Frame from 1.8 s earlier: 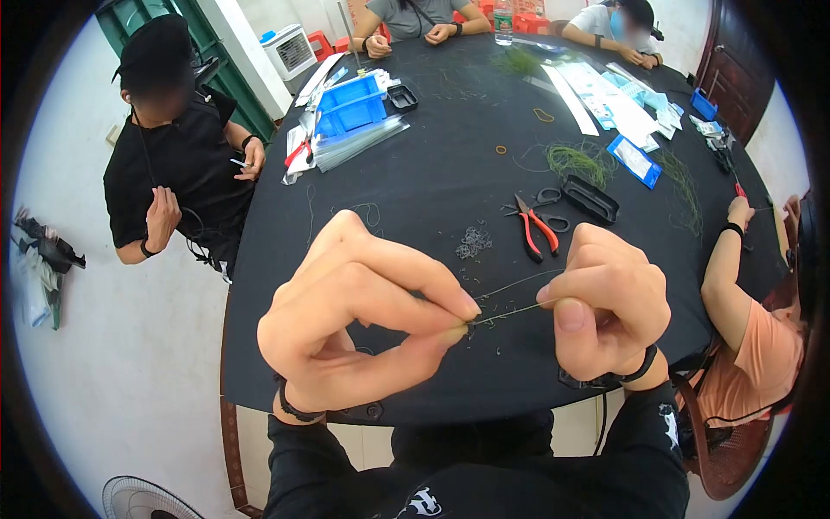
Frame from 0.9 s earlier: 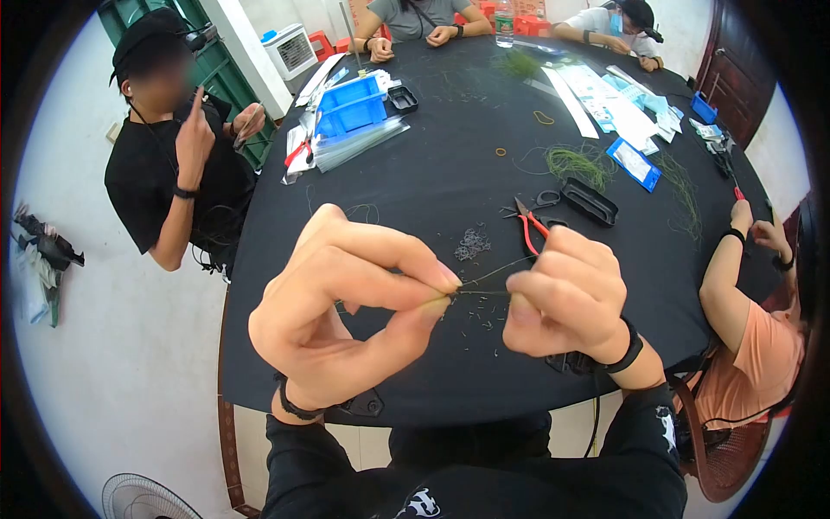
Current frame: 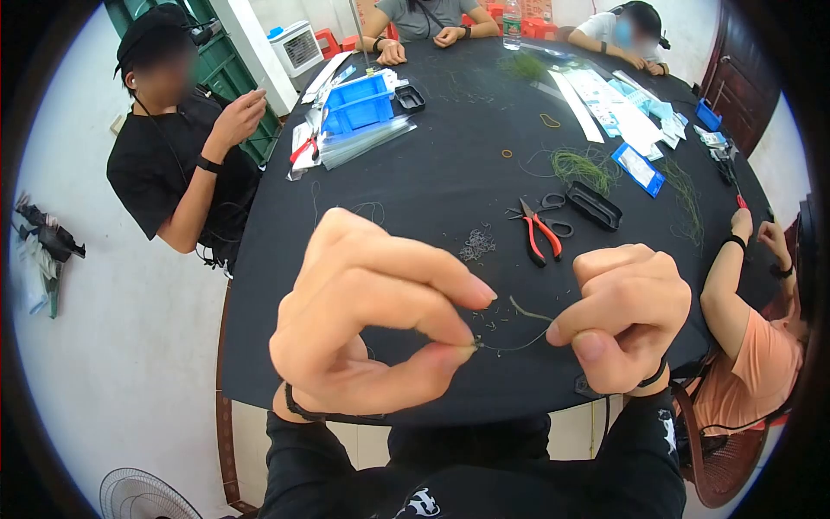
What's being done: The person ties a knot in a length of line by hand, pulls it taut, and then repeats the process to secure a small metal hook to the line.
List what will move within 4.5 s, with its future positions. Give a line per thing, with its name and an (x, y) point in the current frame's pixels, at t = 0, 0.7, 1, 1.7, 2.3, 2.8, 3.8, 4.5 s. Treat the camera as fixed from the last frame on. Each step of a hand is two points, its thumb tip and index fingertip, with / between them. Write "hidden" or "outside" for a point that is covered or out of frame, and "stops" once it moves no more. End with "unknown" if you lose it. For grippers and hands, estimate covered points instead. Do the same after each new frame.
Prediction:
green fishing line: (521, 346) (519, 375) (513, 370) (496, 342) (473, 312) (513, 308) (493, 298) (494, 313)
small metal hook: (477, 345) (495, 375) (492, 376) (480, 321) (479, 299) (515, 347) (506, 306) (506, 314)
left hand: (458, 336)/(438, 329) (474, 380)/(464, 363) (471, 375)/(460, 369) (455, 328)/(445, 312) (444, 297)/(454, 284) (475, 343)/(486, 335) (471, 293)/(470, 294) (475, 298)/(473, 301)
right hand: (567, 331)/(562, 327) (560, 364)/(556, 362) (553, 350)/(552, 349) (522, 376)/(534, 359) (470, 345)/(482, 339) (512, 268)/(523, 263) (475, 348)/(494, 337) (472, 330)/(482, 320)

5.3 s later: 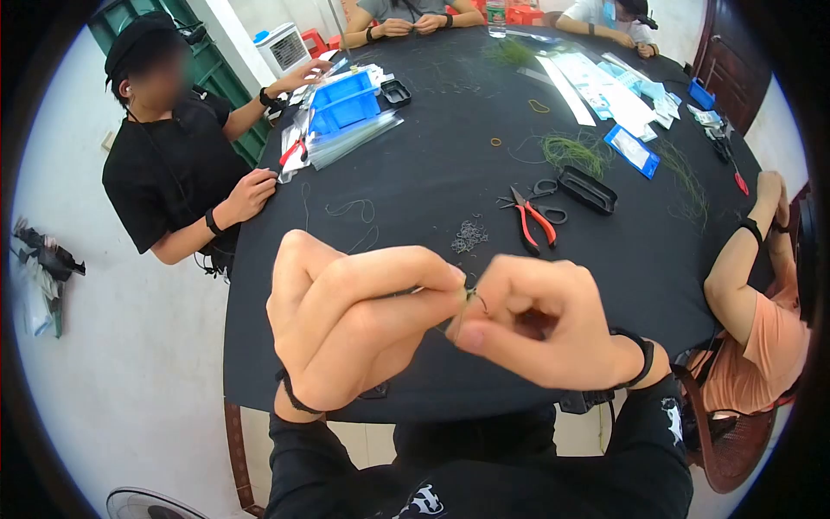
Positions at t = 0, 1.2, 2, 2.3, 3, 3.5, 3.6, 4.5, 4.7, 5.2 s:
green fishing line: (459, 309) (518, 333) (389, 309) (397, 259) (482, 272) (450, 246) (422, 232) (483, 328) (488, 328) (496, 325)
small metal hook: (480, 301) (507, 317) (400, 285) (343, 266) (422, 298) (471, 317) (480, 320) (481, 323) (481, 325) (488, 322)
left hand: (436, 284)/(436, 294) (459, 319)/(479, 321) (365, 308)/(352, 279) (339, 267)/(313, 251) (442, 332)/(416, 316) (473, 332)/(472, 321) (458, 318)/(454, 315) (468, 324)/(465, 306) (470, 323)/(463, 307) (478, 322)/(467, 310)
right hand: (461, 334)/(474, 328) (521, 331)/(532, 317) (443, 315)/(440, 316) (505, 247)/(488, 261) (535, 199)/(538, 188) (554, 174)/(546, 171) (545, 268)/(528, 273) (502, 312)/(501, 307) (516, 312)/(511, 312) (501, 314)/(512, 295)

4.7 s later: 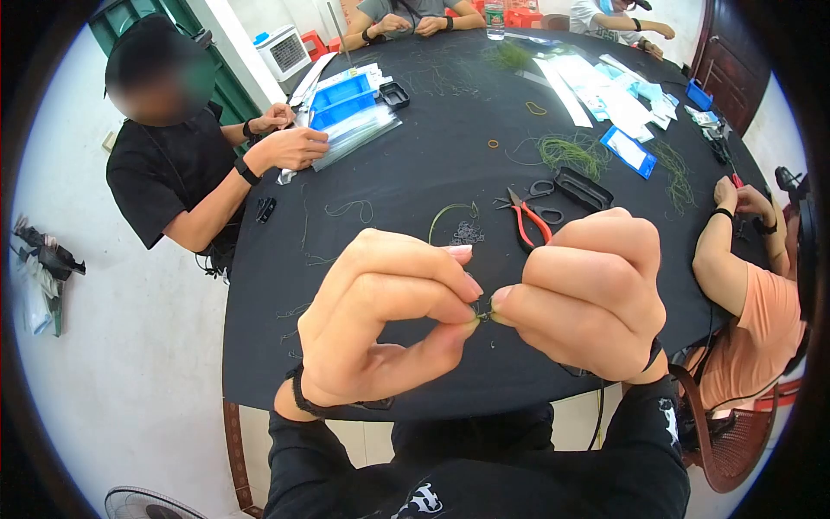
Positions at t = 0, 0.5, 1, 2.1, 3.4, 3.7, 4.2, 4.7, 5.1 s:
green fishing line: (484, 317) (491, 313) (502, 312) (500, 310) (586, 269) (590, 263) (591, 254) (596, 249) (598, 250)
small metal hook: (477, 313) (484, 311) (499, 308) (484, 314) (458, 320) stops
left hand: (467, 313)/(460, 295) (475, 312)/(463, 298) (482, 310)/(486, 294) (457, 307)/(467, 304) (432, 318)/(436, 311) (428, 319)/(433, 307) stops
right hand: (511, 303)/(506, 300) (496, 303)/(506, 283) (508, 303)/(515, 292) (524, 301)/(527, 281) (727, 187)/(725, 178) (747, 160)/(740, 148) (758, 131)/(746, 113) (758, 130)/(749, 112) (764, 133)/(757, 115)

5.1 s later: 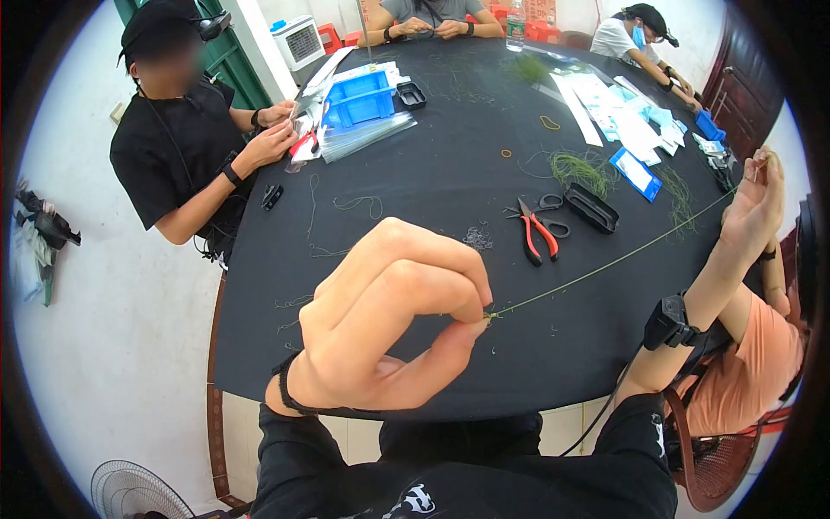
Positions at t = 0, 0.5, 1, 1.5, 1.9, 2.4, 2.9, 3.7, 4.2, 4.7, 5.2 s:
green fishing line: (615, 262) (618, 256) (619, 259) (519, 326) (523, 321) (518, 325) (518, 318) (514, 299) (506, 307) (510, 300) (501, 291)
small metal hook: (488, 315) (488, 305) (484, 317) (506, 328) (511, 320) hidden hidden (509, 301) (502, 305) (508, 299) (497, 289)
left hand: (452, 311)/(470, 299) (447, 300)/(464, 292) (445, 306)/(461, 303) (479, 319)/(479, 317) (480, 321)/(491, 320) (476, 334)/(499, 306) (491, 317)/(497, 310) (481, 302)/(486, 290) (498, 317)/(473, 308) (499, 301)/(485, 294) (477, 274)/(481, 305)
right hand: (771, 165)/(766, 148) (776, 178)/(772, 160) (773, 170)/(769, 154) (597, 281)/(599, 274) (556, 256)/(547, 245) (526, 322)/(531, 301) (524, 319)/(536, 296) (526, 300)/(531, 282) (525, 297)/(530, 272) (522, 294)/(524, 285) (514, 304)/(517, 273)

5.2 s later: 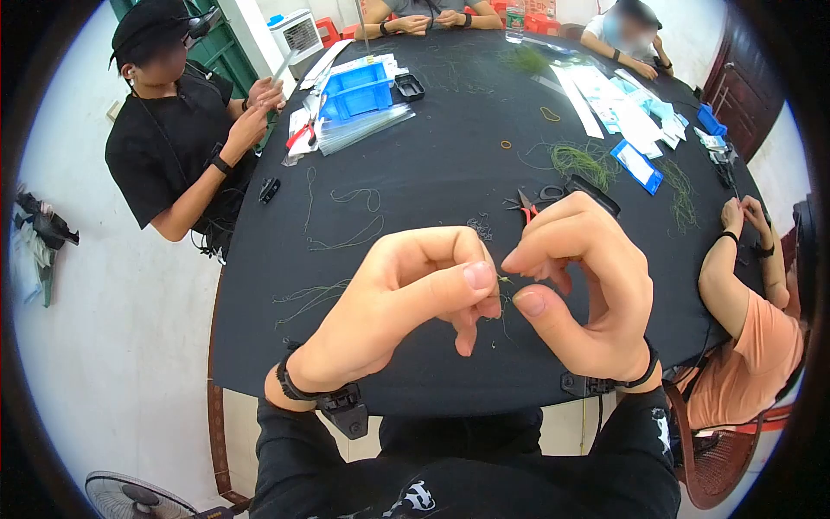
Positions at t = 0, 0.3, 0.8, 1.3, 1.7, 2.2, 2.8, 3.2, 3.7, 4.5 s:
green fishing line: (504, 280) (507, 287) (510, 285) (523, 289) (508, 297) (514, 298) (509, 295) (506, 296) stops
small metal hook: (501, 278) (503, 280) (506, 284) (519, 288) (505, 294) (510, 293) (507, 284) (503, 290) stops
left hand: (480, 262)/(483, 295) (491, 266)/(494, 304) (490, 268)/(497, 307) (503, 285)/(491, 273) (491, 298)/(489, 284) (496, 294)/(495, 288) (503, 283)/(483, 281) (497, 297)/(482, 288) (498, 299)/(478, 290) (499, 302)/(473, 295)
right hand: (518, 293)/(521, 261) (520, 278)/(523, 267) (527, 281)/(566, 301) (535, 286)/(585, 277) (527, 317)/(568, 320) (526, 293)/(579, 318) (518, 295)/(567, 304) (509, 301)/(554, 306) stops

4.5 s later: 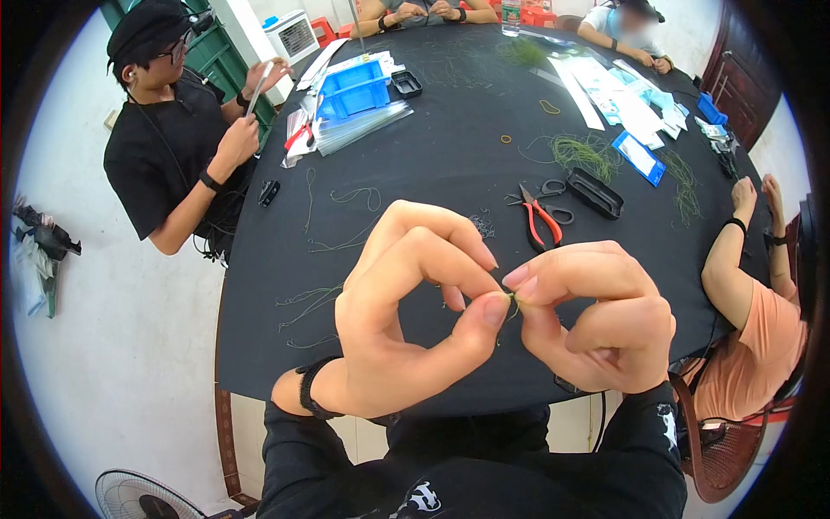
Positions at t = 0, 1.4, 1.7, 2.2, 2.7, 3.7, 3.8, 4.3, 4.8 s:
green fishing line: (514, 300) (519, 296) (523, 296) (525, 300) (522, 301) (533, 313) (528, 311) (520, 305) (514, 306)
small metal hook: (510, 293) (509, 292) (509, 294) (516, 301) (513, 296) (522, 313) (517, 311) (512, 301) (509, 300)
left hand: (504, 300)/(477, 294) (490, 301)/(495, 294) (499, 307)/(481, 296) (498, 308)/(485, 298) (498, 308)/(488, 293) (512, 320)/(484, 308) (512, 312)/(479, 303) (502, 312)/(474, 299) (499, 309)/(475, 297)
right hand: (510, 301)/(563, 305) (544, 293)/(540, 276) (550, 286)/(545, 271) (548, 277)/(543, 265) (547, 291)/(541, 280) (538, 308)/(537, 297) (534, 311)/(536, 297) (534, 308)/(538, 295) (526, 308)/(532, 289)

